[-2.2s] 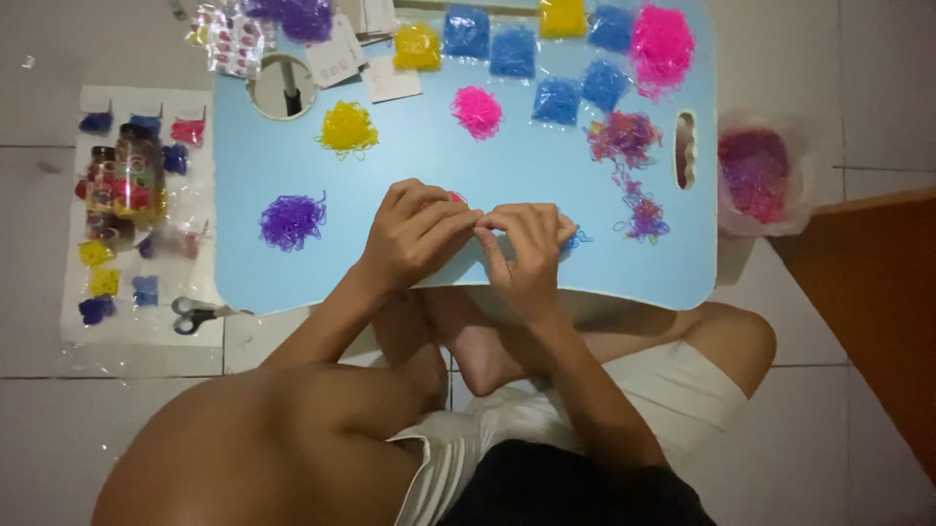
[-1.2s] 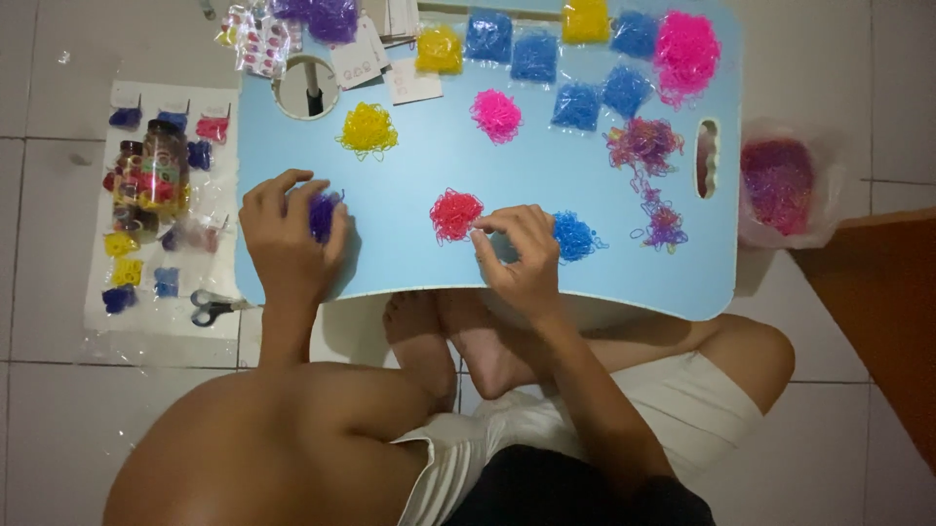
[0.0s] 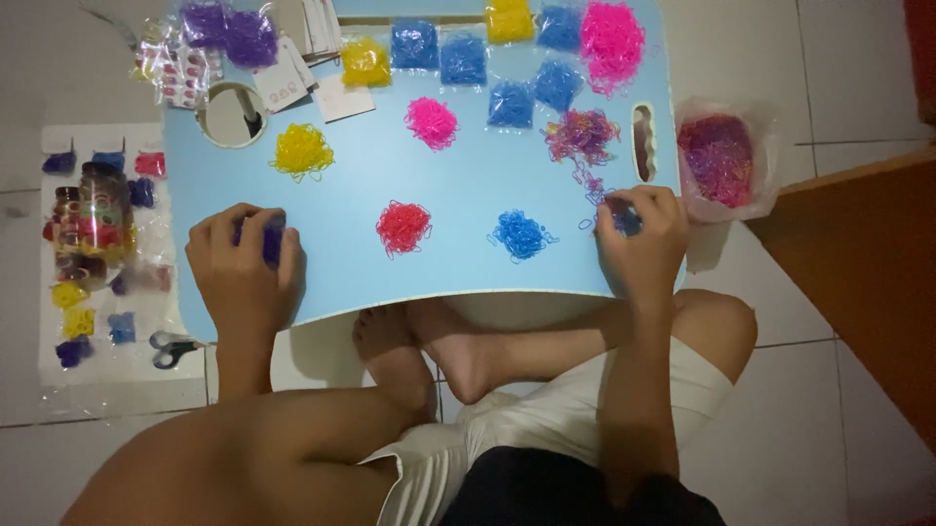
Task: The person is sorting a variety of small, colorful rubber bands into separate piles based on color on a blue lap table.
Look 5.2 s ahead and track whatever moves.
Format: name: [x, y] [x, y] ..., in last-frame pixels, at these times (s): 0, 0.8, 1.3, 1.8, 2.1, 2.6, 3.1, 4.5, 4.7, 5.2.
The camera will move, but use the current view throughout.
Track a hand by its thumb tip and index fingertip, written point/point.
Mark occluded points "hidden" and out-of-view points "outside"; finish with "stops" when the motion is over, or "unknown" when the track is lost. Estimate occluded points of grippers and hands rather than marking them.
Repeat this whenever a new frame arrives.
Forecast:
small red rubber band: hidden hidden hidden [593, 195] [611, 191] [581, 205] [484, 230] hidden hidden hidden
left hand: [291, 223]/[279, 218] [291, 225]/[279, 217] [290, 225]/[278, 216] [308, 218]/[296, 199] [382, 209]/[380, 189] [478, 230]/[484, 209] [469, 230]/[475, 223] [436, 242]/[435, 212] stops
right hand: [602, 206]/[609, 196] [614, 199]/[611, 202] [613, 195]/[611, 203] [599, 190]/[593, 199] [612, 188]/[608, 194] [578, 201]/[581, 211] [492, 228]/[487, 232] [626, 200]/[607, 190] [631, 198]/[620, 187] [587, 157]/[578, 154]

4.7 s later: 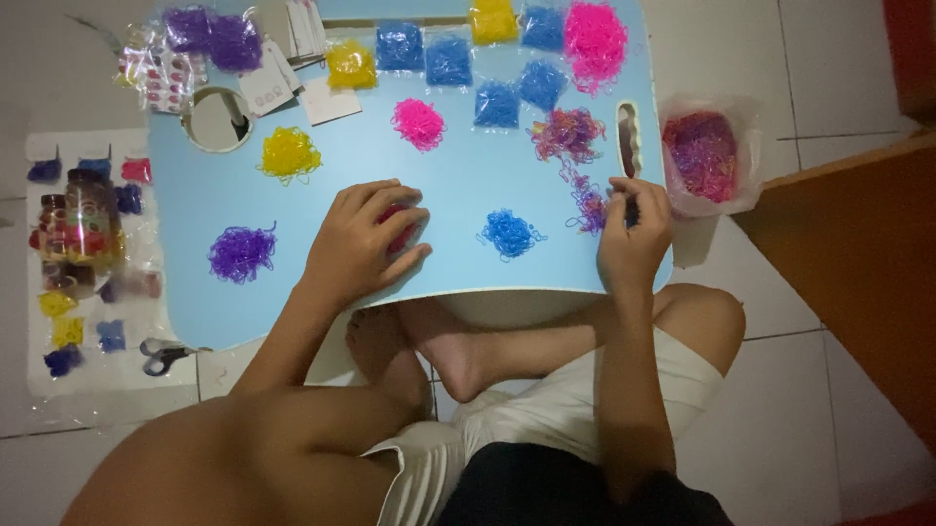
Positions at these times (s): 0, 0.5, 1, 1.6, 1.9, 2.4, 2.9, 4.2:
right hand: [618, 198]/[608, 187] [575, 158]/[566, 155] [582, 235]/[609, 200] [590, 203]/[594, 197] [605, 219]/[611, 201] [608, 209]/[608, 206] [612, 204]/[610, 199] [609, 214]/[609, 211]

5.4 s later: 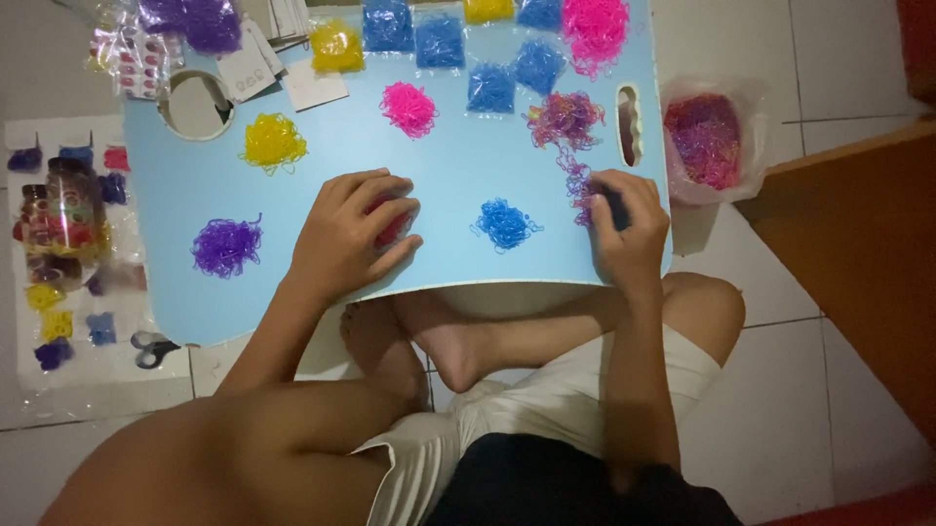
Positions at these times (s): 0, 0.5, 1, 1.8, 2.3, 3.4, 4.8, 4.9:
small pink rubber band: hidden hidden [561, 132] [495, 148] [443, 109] hidden hidden hidden
left hand: [418, 235]/[417, 205] [419, 237]/[415, 207] [416, 236]/[413, 207] [417, 238]/[412, 210] [413, 241]/[411, 206] [422, 239]/[418, 211] [418, 244]/[412, 184] [416, 246]/[410, 183]
right hand: [597, 193]/[590, 174] [572, 164]/[576, 148] [557, 133]/[562, 130] [497, 152]/[496, 150] [457, 124]/[448, 105] [574, 177]/[576, 172] [494, 241]/[508, 194] [485, 248]/[511, 189]

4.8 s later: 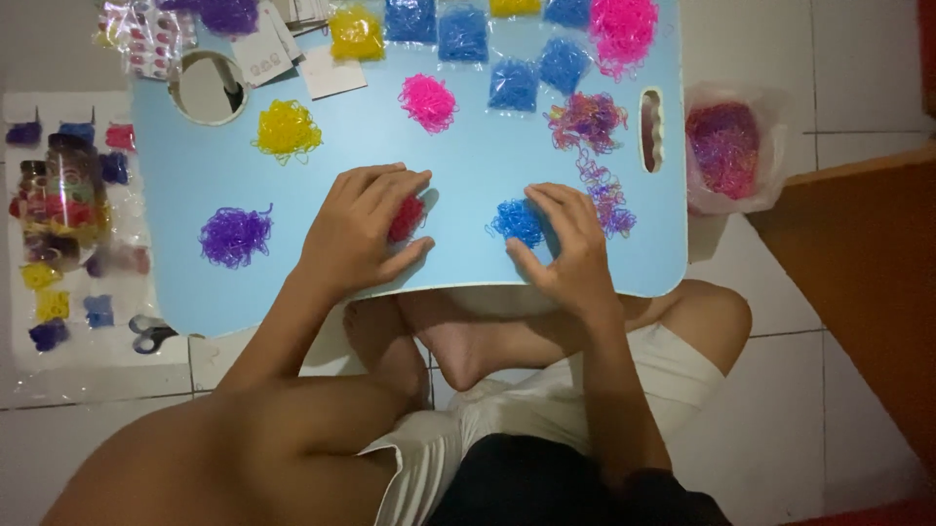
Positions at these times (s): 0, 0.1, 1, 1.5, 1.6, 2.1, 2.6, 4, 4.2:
small blue rubber band: hidden hidden hidden [597, 171] [600, 171] [488, 198] hidden hidden hidden
small purple rubber band: hidden hidden hidden hidden hidden hidden hidden [612, 162] [517, 195]
left hand: [430, 239]/[428, 177] [428, 241]/[426, 177] [429, 236]/[426, 204] [430, 235]/[425, 201] [429, 237]/[426, 202] [381, 204]/[391, 146] [436, 249]/[442, 214] [427, 227]/[421, 188] [430, 224]/[425, 189]
right hand: [507, 240]/[525, 193] [498, 246]/[528, 187] [598, 180]/[592, 176] [603, 175]/[599, 166] [606, 172]/[602, 166] [491, 199]/[488, 194] [580, 183]/[570, 172] [615, 163]/[614, 168] [522, 190]/[522, 196]

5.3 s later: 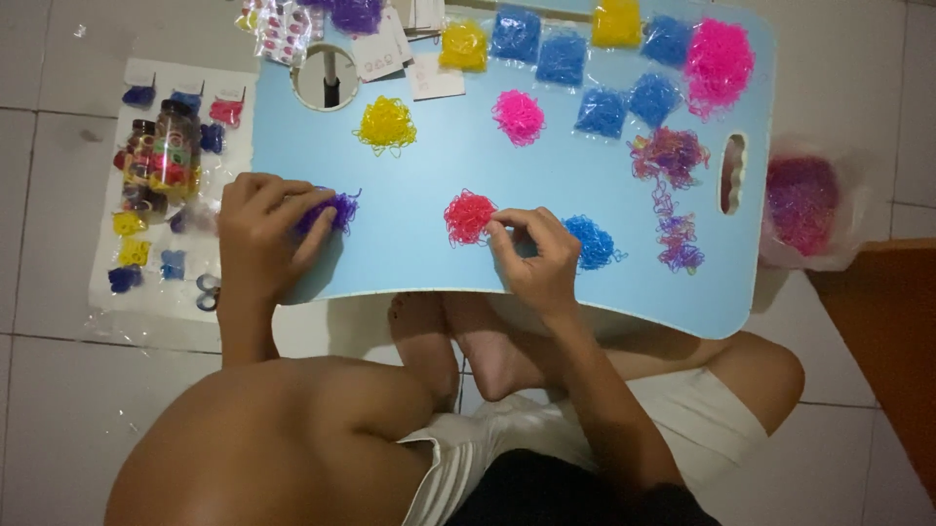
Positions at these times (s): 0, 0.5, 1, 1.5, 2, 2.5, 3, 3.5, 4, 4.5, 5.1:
small yellow rubber band: hidden hidden hidden hidden hidden hidden hidden hidden [692, 207] [556, 230] [388, 113]
left hand: [332, 206]/[330, 195] [377, 207]/[362, 184] [462, 187]/[456, 156] [454, 195]/[451, 179] [458, 198]/[455, 182] [456, 198]/[454, 182] [457, 198]/[453, 180] [457, 202]/[455, 183] [458, 204]/[457, 186] [512, 242]/[515, 218] [380, 112]/[386, 115]
right hand: [492, 221]/[494, 220] [492, 220]/[496, 220] [494, 220]/[494, 220] [653, 203]/[647, 201] [692, 216]/[680, 208] [700, 207]/[690, 214] [702, 205]/[692, 199] [688, 207]/[685, 204] [695, 206]/[699, 204] [564, 230]/[565, 231] [580, 226]/[581, 222]

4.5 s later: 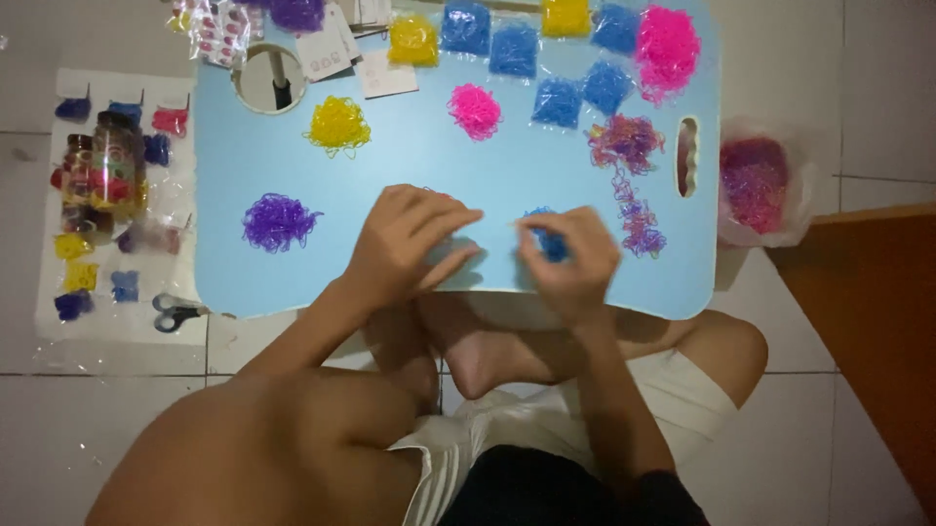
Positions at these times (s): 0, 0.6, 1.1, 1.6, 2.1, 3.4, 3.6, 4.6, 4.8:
small yellow rubber band: [518, 224] [336, 113] hidden hidden hidden hidden hidden hidden hidden
small pinkish rubber band: hidden hidden hidden hidden hidden hidden [624, 154] [575, 171] [518, 202]
left hand: [474, 239]/[474, 215] [328, 112]/[334, 115] [466, 252]/[468, 195] [461, 246]/[464, 203] [458, 244]/[462, 205] [455, 243]/[460, 211] [454, 245]/[457, 208] [497, 207]/[506, 173] [507, 208]/[515, 195]
right hand: [525, 224]/[526, 225] [541, 219]/[541, 214] [655, 211]/[650, 205] [672, 216]/[662, 209] [675, 207]/[670, 201] [621, 160]/[627, 150] [623, 158]/[630, 154] [572, 171]/[576, 162] [519, 204]/[524, 192]

